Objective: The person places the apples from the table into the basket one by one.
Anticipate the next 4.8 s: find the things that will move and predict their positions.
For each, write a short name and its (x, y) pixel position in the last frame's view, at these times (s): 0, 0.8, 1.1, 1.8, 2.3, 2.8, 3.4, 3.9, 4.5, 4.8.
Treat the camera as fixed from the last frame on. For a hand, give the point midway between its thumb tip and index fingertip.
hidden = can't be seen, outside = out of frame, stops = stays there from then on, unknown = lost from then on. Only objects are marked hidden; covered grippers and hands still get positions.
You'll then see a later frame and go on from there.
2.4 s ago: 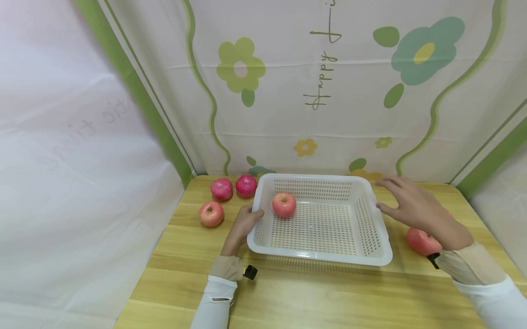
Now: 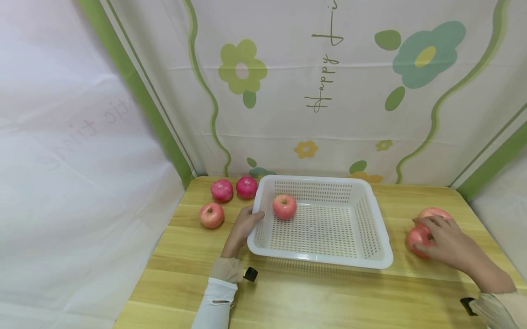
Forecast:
pink-red apple: (422, 240) (422, 241) (421, 241) (421, 240) (420, 240) (421, 241) (423, 241) (425, 238) (429, 233) (430, 232)

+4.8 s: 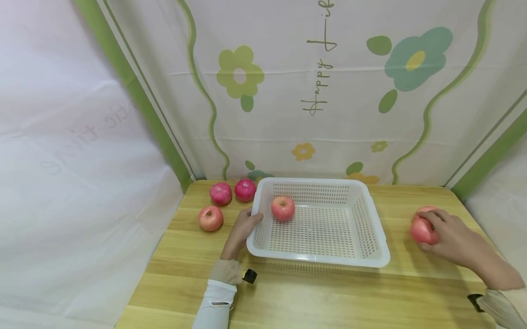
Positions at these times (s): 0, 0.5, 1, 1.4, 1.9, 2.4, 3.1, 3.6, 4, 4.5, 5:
pink-red apple: (425, 230) (423, 225) (418, 222) (414, 218) (410, 215) (402, 211) (392, 207) (383, 204) (378, 204) (373, 204) (365, 204)
right hand: (422, 233) (420, 228) (415, 224) (411, 220) (407, 216) (400, 211) (389, 208) (379, 207) (375, 205) (369, 205) (362, 206)

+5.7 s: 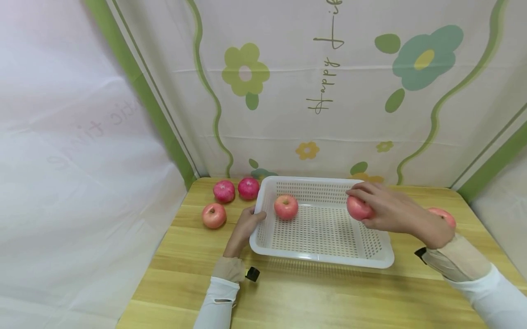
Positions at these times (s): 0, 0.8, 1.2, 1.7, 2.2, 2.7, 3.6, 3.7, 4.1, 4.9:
pink-red apple: (361, 207) (349, 209) (343, 209) (336, 210) (330, 212) (324, 213) (311, 217) (310, 217) (305, 218) (298, 221)
right hand: (357, 209) (345, 211) (339, 212) (333, 213) (326, 214) (319, 216) (306, 221) (305, 221) (302, 222) (294, 225)

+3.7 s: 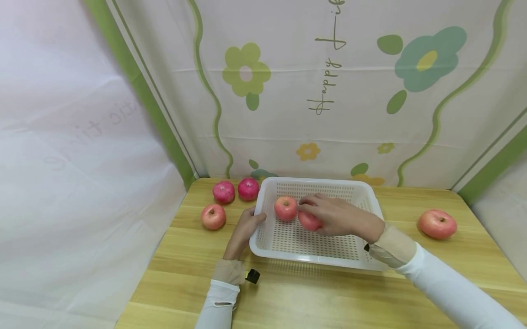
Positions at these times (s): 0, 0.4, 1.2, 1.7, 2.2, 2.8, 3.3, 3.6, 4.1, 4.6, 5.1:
pink-red apple: (310, 218) (305, 220) (298, 223) (293, 225) (287, 229) (285, 235) (283, 238) stops
right hand: (306, 223) (303, 224) (295, 227) (289, 230) (284, 235) (281, 242) stops

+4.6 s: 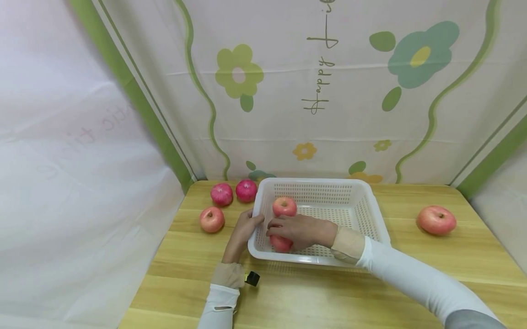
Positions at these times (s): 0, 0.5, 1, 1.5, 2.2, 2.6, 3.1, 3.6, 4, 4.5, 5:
right hand: (278, 246) (278, 246) (279, 244) (285, 239) (300, 230) (308, 225) (324, 214) (337, 210) (346, 208) (359, 205) (375, 200)

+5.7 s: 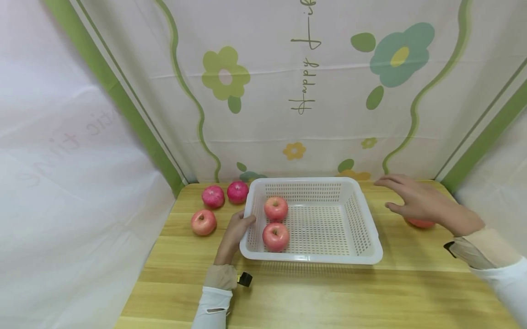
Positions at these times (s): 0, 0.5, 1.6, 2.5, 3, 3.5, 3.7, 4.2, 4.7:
right hand: (384, 196) (397, 195) (414, 200) (419, 207) (418, 210) stops

